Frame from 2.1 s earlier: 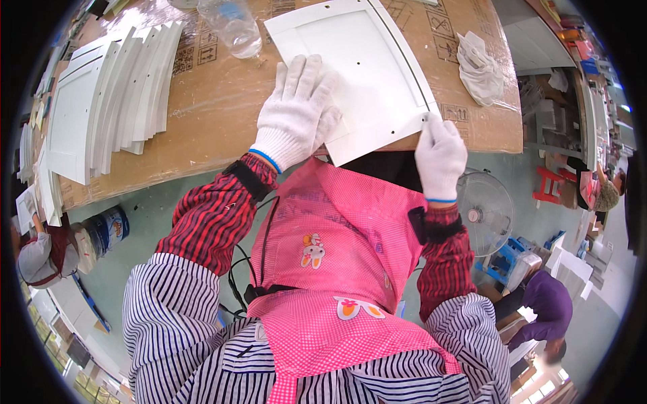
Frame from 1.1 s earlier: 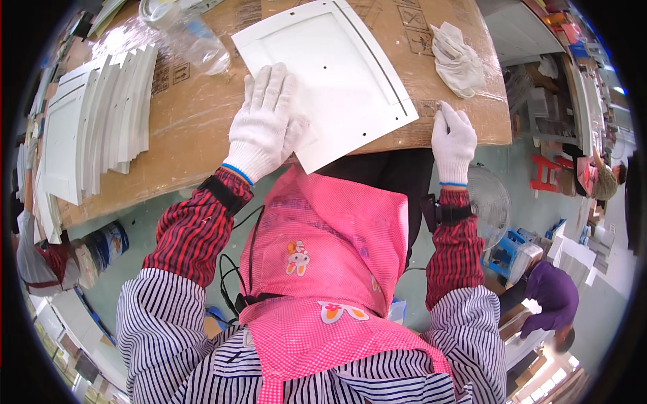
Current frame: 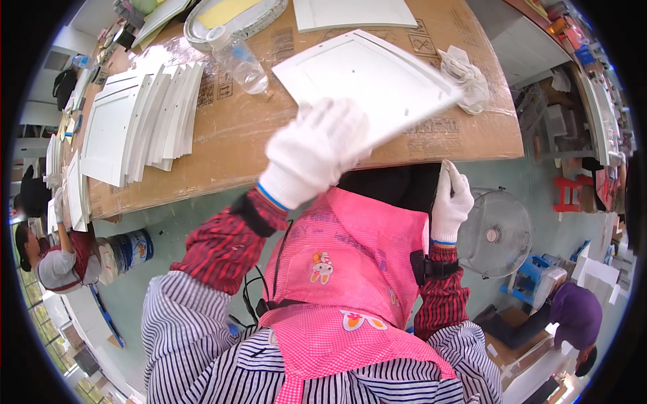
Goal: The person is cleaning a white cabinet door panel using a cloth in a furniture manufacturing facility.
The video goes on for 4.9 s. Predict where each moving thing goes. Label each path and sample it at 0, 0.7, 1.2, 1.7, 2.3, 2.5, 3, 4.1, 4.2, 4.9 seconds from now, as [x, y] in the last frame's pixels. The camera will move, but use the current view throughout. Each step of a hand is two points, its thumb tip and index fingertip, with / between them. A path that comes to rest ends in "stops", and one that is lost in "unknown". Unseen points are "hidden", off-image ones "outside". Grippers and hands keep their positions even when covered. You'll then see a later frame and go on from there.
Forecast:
white cabinet door panel: [362, 83] [375, 112] [382, 123] [391, 124] [391, 124] [389, 126] [375, 140] [392, 75] [383, 72] [336, 92]
small black-handled scraper blade: [444, 168] [452, 178] hidden hidden hidden [437, 144] hidden [460, 136] [457, 138] [399, 96]
left hand: [354, 146]/[355, 112] [313, 151]/[326, 161] [329, 172]/[347, 182] [340, 173]/[365, 183] [303, 162]/[343, 161] [324, 165]/[356, 177] [322, 185]/[345, 200] [334, 59]/[343, 52] [326, 76]/[330, 65] [308, 149]/[299, 123]
right hand: [444, 170]/[446, 161] [457, 175]/[458, 166] [433, 161]/[436, 152] [403, 167]/[404, 154] [381, 181]/[374, 159] [432, 158]/[430, 144] [364, 211]/[362, 196] [462, 117]/[454, 123] [455, 119]/[449, 126] [406, 107]/[405, 102]

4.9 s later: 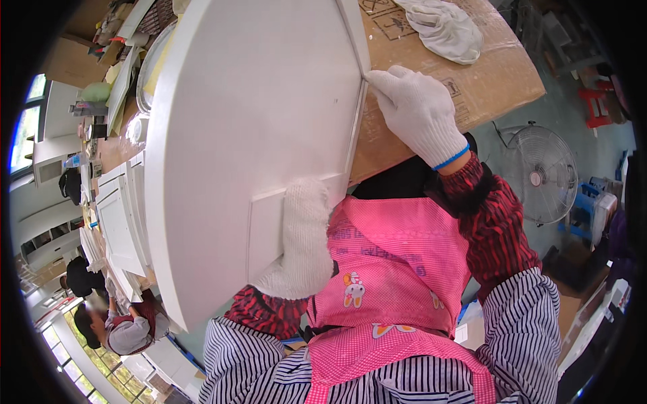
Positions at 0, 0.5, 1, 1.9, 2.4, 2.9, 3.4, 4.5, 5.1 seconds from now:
white cabinet door panel: [278, 126] [279, 132] [279, 146] [263, 136] [248, 140] [236, 145] [246, 143] [249, 142] [220, 158]
small black-handled scraper blade: [369, 81] [359, 130] [369, 89] [356, 158] [363, 126] [362, 150] [363, 148] [353, 175] [351, 177]
left hand: [274, 207]/[254, 183] [259, 216]/[220, 202] [214, 260]/[221, 217] [268, 218]/[217, 205] [260, 236]/[223, 210] [207, 280]/[215, 236] [214, 262]/[217, 218] [238, 215]/[201, 212] [262, 231]/[235, 237]
right hand: [383, 91]/[379, 84] [382, 141]/[373, 129] [387, 107]/[381, 98] [372, 172]/[368, 160] [370, 137]/[369, 129] [371, 155]/[367, 151] [370, 156]/[369, 153] [364, 179]/[366, 181] [365, 177]/[362, 182]

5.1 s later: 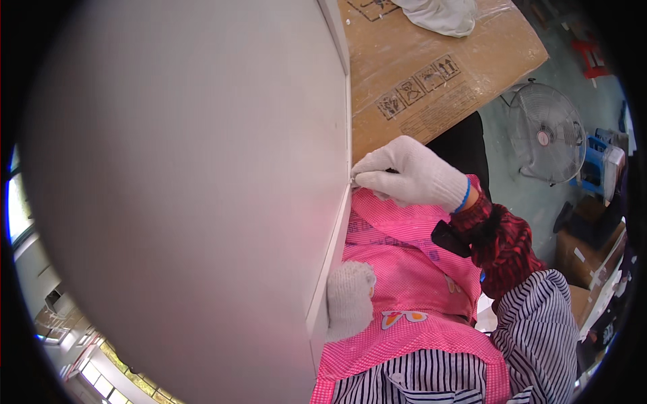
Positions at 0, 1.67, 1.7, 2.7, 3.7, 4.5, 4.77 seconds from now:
white cabinet door panel: [217, 177] [251, 134] [251, 135] [255, 115] [313, 149] [301, 161] [298, 161]
small black-handled scraper blade: [356, 179] [355, 161] [355, 160] [443, 127] [373, 81] [363, 197] [364, 214]
left hand: [274, 242]/[249, 252] [221, 270]/[227, 217] [219, 271]/[225, 217] [239, 254]/[222, 229] [334, 273]/[336, 266] [340, 249]/[332, 230] [335, 253]/[323, 228]
right hand: [371, 178]/[368, 181] [361, 166]/[362, 165] [363, 165]/[362, 163] [436, 124]/[428, 126] [376, 81]/[373, 79] [370, 203]/[368, 193] [367, 211]/[361, 202]

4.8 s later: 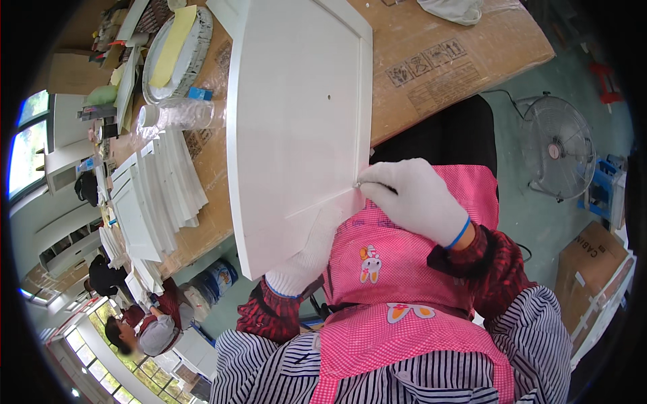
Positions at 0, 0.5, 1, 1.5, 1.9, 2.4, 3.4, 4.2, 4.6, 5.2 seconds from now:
white cabinet door panel: [303, 121] [311, 110] [221, 76] [267, 109] [264, 114] [267, 120] [251, 114] [319, 110] [330, 120] [328, 122]
small black-handled scraper blade: [366, 184] [382, 157] [424, 135] [370, 64] [365, 59] [363, 103] [400, 162] [392, 59] [378, 35] [376, 115]
left hand: [331, 217]/[323, 192] [249, 86]/[255, 57] [196, 194]/[185, 171] [305, 193]/[297, 174] [315, 187]/[310, 175] [321, 192]/[313, 183] [140, 139]/[142, 112] [348, 209]/[339, 189] [355, 222]/[346, 208] [347, 210]/[339, 192]
right hand: [369, 180]/[364, 173] [389, 153]/[382, 169] [424, 133]/[414, 142] [368, 66]/[372, 66] [366, 64]/[374, 66] [371, 105]/[378, 109] [398, 135]/[385, 149] [393, 57]/[395, 59] [377, 33]/[383, 34] [383, 115]/[387, 118]

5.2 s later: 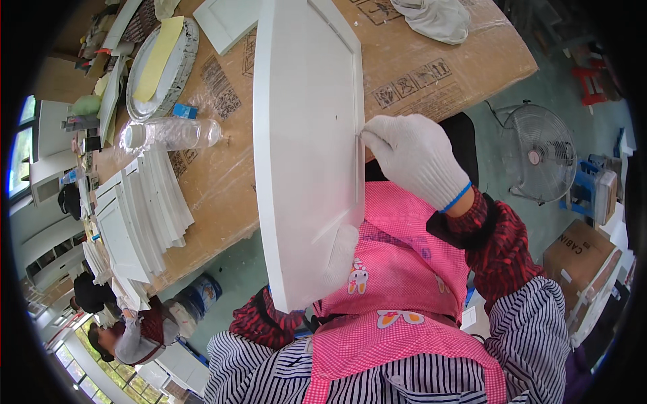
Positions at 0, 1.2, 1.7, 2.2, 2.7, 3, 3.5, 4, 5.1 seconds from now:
white cabinet door panel: [315, 141] [311, 130] [313, 136] [303, 129] [286, 120] [290, 124] [317, 173] [312, 175] [328, 170]
small black-handled scraper blade: [362, 134] [373, 82] [369, 82] [382, 53] [362, 280] [391, 162] hidden hidden hidden
left hand: [335, 227]/[326, 210] [341, 227]/[337, 212] [330, 229]/[325, 221] [338, 227]/[332, 215] [295, 218]/[290, 205] [287, 217]/[292, 207] [266, 257]/[271, 219] [218, 227]/[240, 203] [228, 220]/[255, 190]
right hand: [369, 135]/[373, 138] [377, 86]/[378, 92] [369, 84]/[373, 86] [372, 57]/[378, 47] [373, 274]/[367, 266] [385, 175]/[376, 171] [441, 47]/[432, 33] [403, 91]/[406, 97] [319, 280]/[323, 276]

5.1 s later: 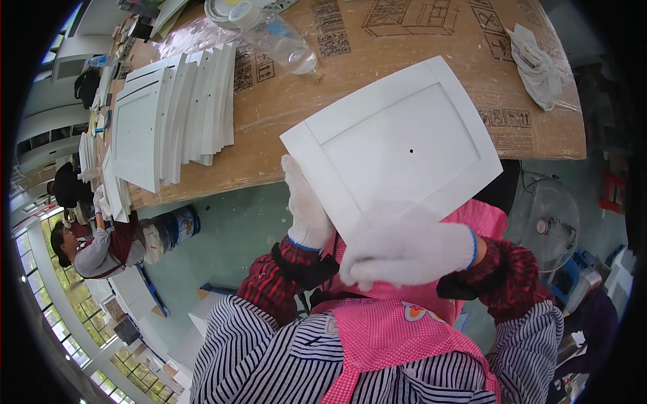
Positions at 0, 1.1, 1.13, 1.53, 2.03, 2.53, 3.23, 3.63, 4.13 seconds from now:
white cabinet door panel: [404, 151] [406, 151] [418, 149] [438, 137] [450, 135] [447, 140] [455, 140] stops
crumpled white cloth: [535, 68] [529, 44] [540, 56] [473, 85] [404, 125] [389, 111] [435, 174] [516, 150] [458, 87]
left hand: [282, 155]/[318, 138] [311, 138]/[334, 134] [318, 134]/[340, 132] [365, 121]/[382, 124] [370, 118]/[379, 122] [365, 115]/[376, 126] [373, 116]/[379, 117] [367, 118]/[377, 117] [376, 119]/[378, 122]
right hand: [374, 251]/[371, 249] [521, 46]/[526, 38] [534, 61]/[539, 54] [458, 94]/[463, 88] [406, 161]/[402, 142] [402, 135]/[401, 126] [451, 186]/[445, 173] [516, 147]/[518, 142] [463, 109]/[455, 96]

